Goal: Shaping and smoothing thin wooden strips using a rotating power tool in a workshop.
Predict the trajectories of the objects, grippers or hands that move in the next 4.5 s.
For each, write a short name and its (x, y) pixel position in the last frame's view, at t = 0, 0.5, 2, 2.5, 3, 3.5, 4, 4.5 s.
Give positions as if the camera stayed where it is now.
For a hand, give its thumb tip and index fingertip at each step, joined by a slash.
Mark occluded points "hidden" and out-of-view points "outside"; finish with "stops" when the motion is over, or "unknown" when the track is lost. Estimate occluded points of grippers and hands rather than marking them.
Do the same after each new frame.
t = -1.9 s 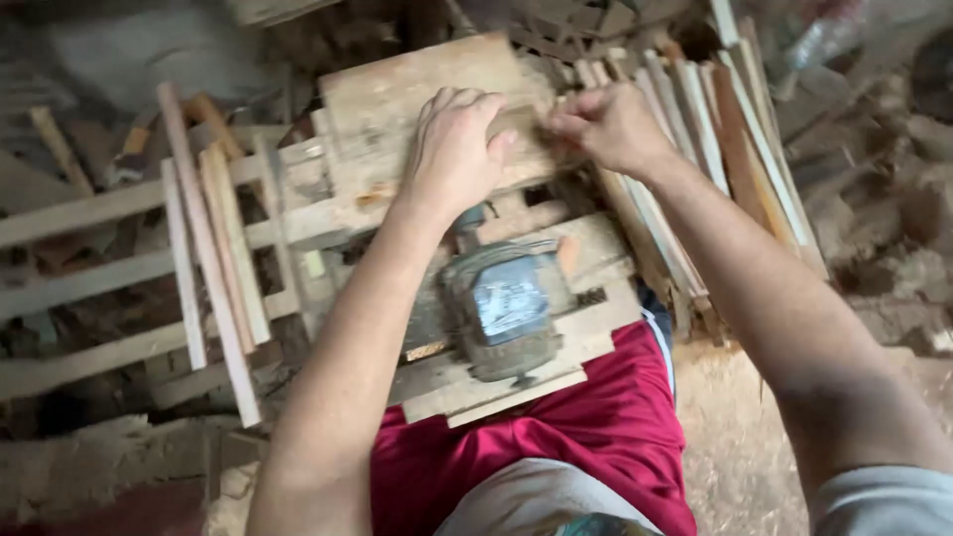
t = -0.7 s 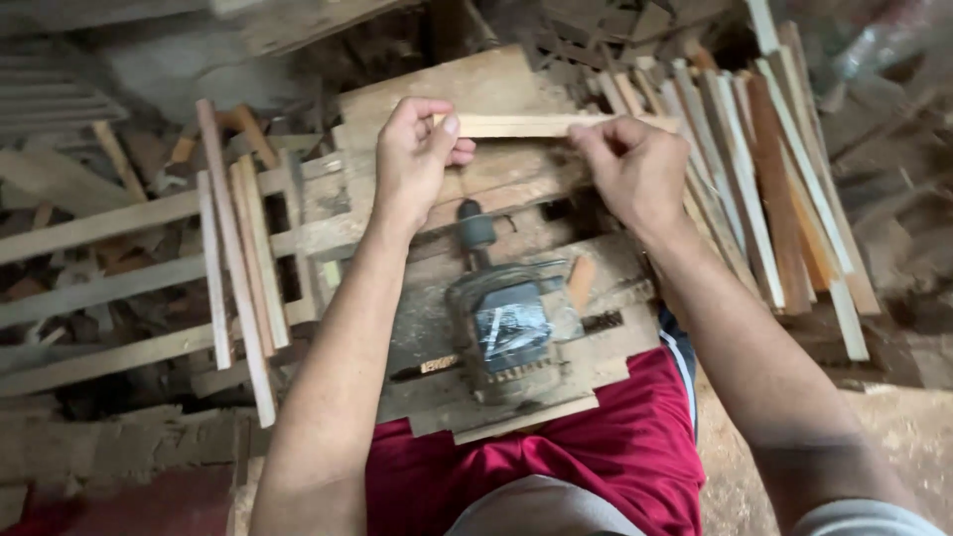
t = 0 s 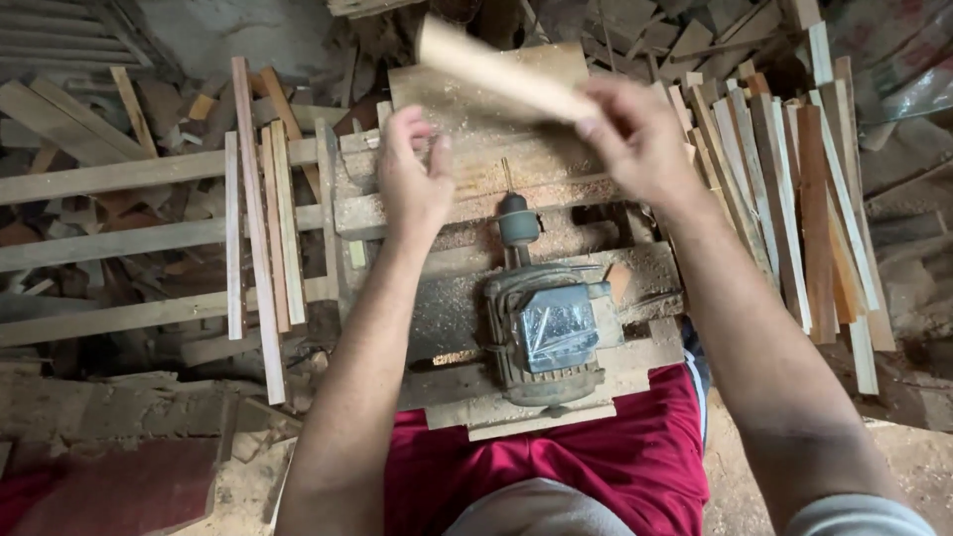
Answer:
pale cream wooden strip: (518, 80) (579, 130) (604, 137) (582, 133) (584, 137) (573, 132) (566, 138) (566, 146)
left hand: (441, 139)/(420, 110) (472, 159)/(471, 138) (486, 168)/(491, 147) (479, 162)/(475, 142) (480, 167)/(476, 145) (462, 163)/(466, 141) (473, 165)/(472, 143) (478, 174)/(474, 154)
right hand: (583, 123)/(578, 90) (522, 149)/(530, 118) (530, 157)/(548, 130) (527, 156)/(546, 124) (528, 158)/(547, 130) (532, 152)/(553, 119) (519, 160)/(539, 128) (523, 167)/(542, 134)

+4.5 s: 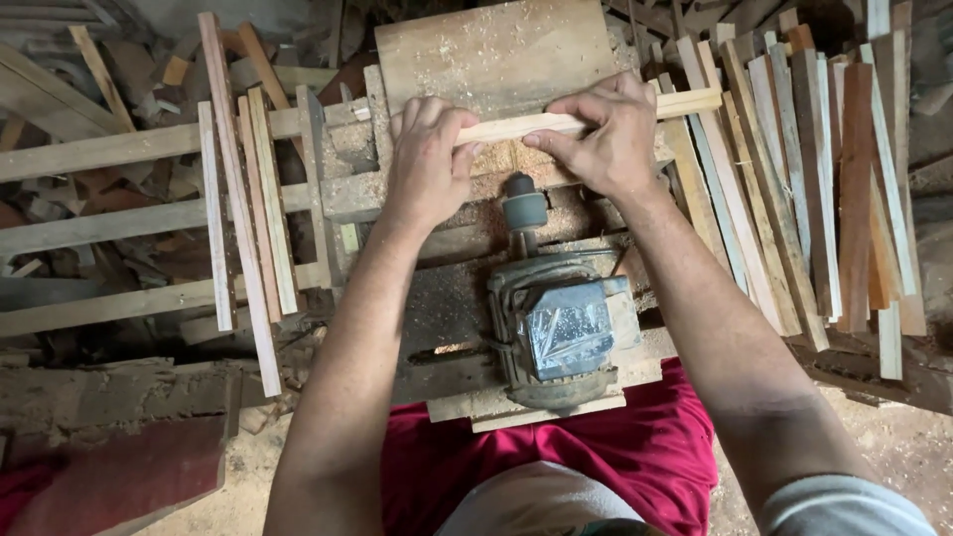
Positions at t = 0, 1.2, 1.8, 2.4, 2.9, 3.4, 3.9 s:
pale cream wooden strip: (581, 119) (555, 123) (534, 115) (529, 124) (510, 118) (510, 122) (492, 112)
left hand: (479, 149)/(474, 126) (485, 142)/(480, 118) (479, 133)/(473, 113) (479, 142)/(474, 122) (484, 133)/(474, 112) (481, 135)/(472, 115) (458, 130)/(460, 107)
right hand: (530, 142)/(552, 103) (533, 138)/(553, 103) (529, 129)/(550, 96) (531, 141)/(552, 106) (531, 130)/(553, 97) (531, 130)/(553, 95) (537, 118)/(555, 89)

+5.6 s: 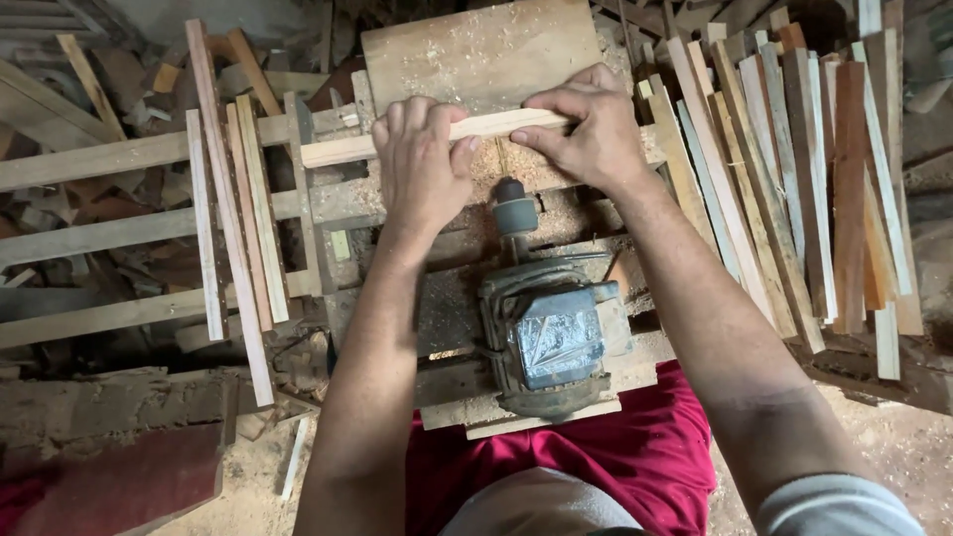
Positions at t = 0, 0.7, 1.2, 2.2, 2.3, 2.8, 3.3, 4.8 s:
pale cream wooden strip: (445, 132) (438, 130) (423, 137) (399, 143) (399, 143) (400, 151) (379, 144) (368, 152)
left hand: (469, 138)/(461, 123) (462, 141)/(454, 121) (469, 140)/(467, 118) (466, 140)/(464, 118) (466, 141)/(464, 117) (469, 147)/(468, 126) (473, 136)/(471, 112) (383, 153)/(369, 143)
right hand: (515, 142)/(528, 102) (527, 126)/(541, 89) (517, 138)/(527, 102) (519, 137)/(525, 103) (520, 138)/(527, 102) (522, 147)/(527, 114) (512, 139)/(511, 103) (480, 97)/(501, 72)

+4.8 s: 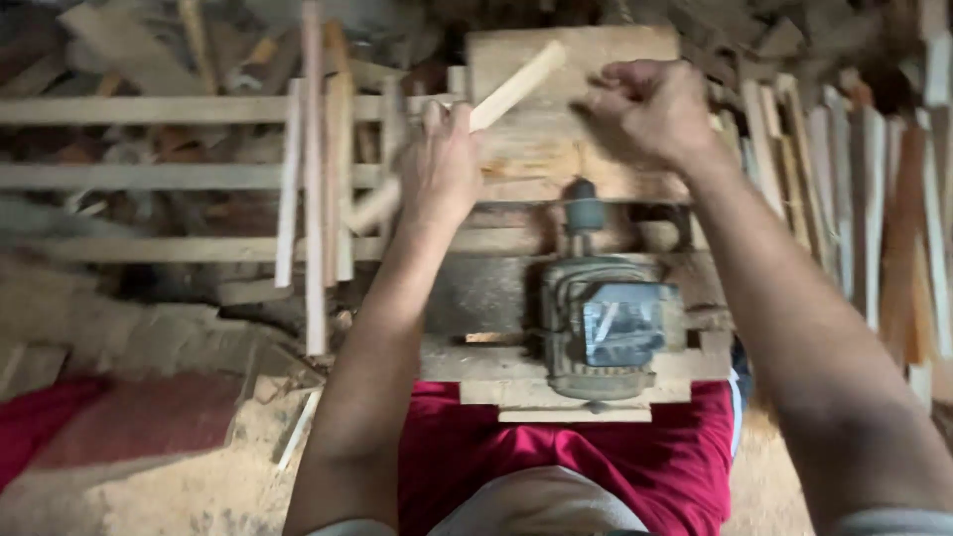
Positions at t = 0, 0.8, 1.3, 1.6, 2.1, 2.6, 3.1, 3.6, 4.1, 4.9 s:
pale cream wooden strip: (454, 137) (362, 168) (362, 182) stops
thin yellowish wooden strip: (735, 213) (735, 213) (735, 213) (735, 213) (727, 233) (709, 182) (605, 124) (633, 127) (626, 131) (738, 212)
left hand: (475, 137)/(465, 125) (371, 208)/(349, 209) (502, 143)/(495, 135) (702, 181)/(713, 151) (747, 237)/(756, 211) (691, 152)/(696, 138) (538, 123)/(542, 109) (542, 127)/(548, 117) (528, 130)/(544, 114) (687, 155)/(711, 113)
right hand: (581, 97)/(601, 79) (337, 188)/(331, 177) (511, 143)/(503, 130) (780, 202)/(784, 197) (761, 275)/(768, 277) (773, 229)/(776, 212) (650, 133)/(649, 105) (626, 140)/(633, 109) (619, 134)/(628, 117) (751, 181)/(762, 193)

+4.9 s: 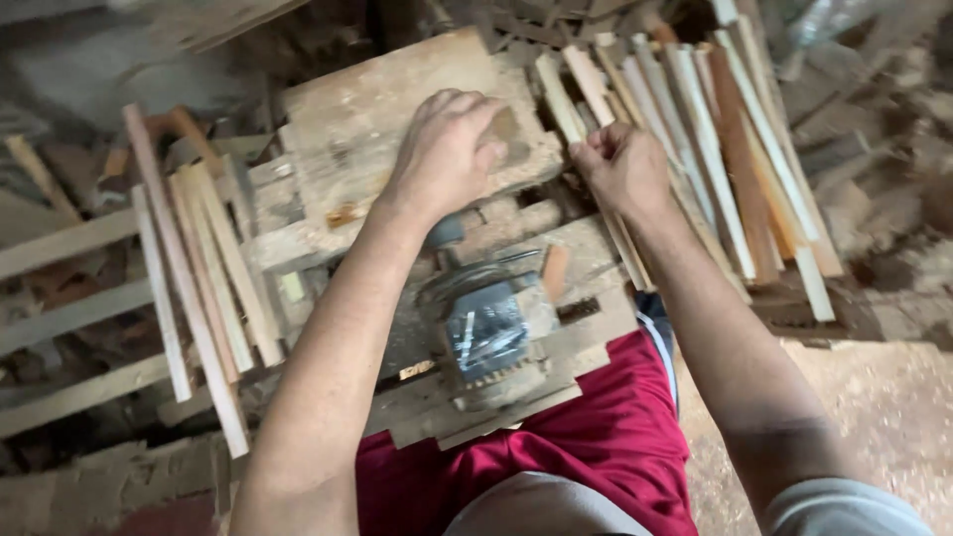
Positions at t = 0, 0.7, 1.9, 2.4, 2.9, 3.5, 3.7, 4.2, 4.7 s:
brown wooden strip: hidden (725, 176) (463, 127) (500, 115) (501, 122) (485, 122) (485, 127) stops
left hand: (499, 146)/(505, 102) (593, 194)/(603, 151) (372, 172)/(371, 154) (395, 173)/(393, 148) (393, 176)/(396, 154) (377, 180)/(382, 152) (387, 175)/(380, 154) (384, 176)/(384, 160) (393, 182)/(388, 165)
right hand: (576, 147)/(592, 154) (702, 162)/(716, 153) (432, 152)/(435, 121) (429, 154)/(441, 124) (427, 158)/(441, 130) (427, 149)/(443, 119) (431, 155)/(449, 126) (426, 159)/(445, 128) (428, 164)/(447, 134)

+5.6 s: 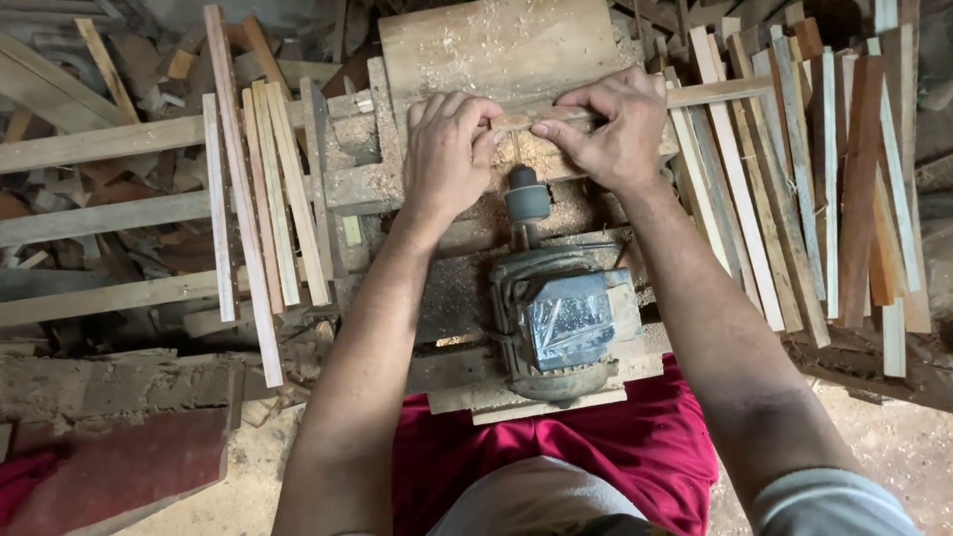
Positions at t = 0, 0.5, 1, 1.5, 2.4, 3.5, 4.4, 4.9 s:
brown wooden strip: (627, 104) (629, 107) (629, 106) (605, 99) (605, 113) (584, 102) stops
left hand: (492, 135)/(496, 114) (493, 140)/(497, 119) (491, 134)/(496, 120) (469, 137)/(475, 117) (473, 148)/(478, 132) (468, 135)/(471, 117) stops

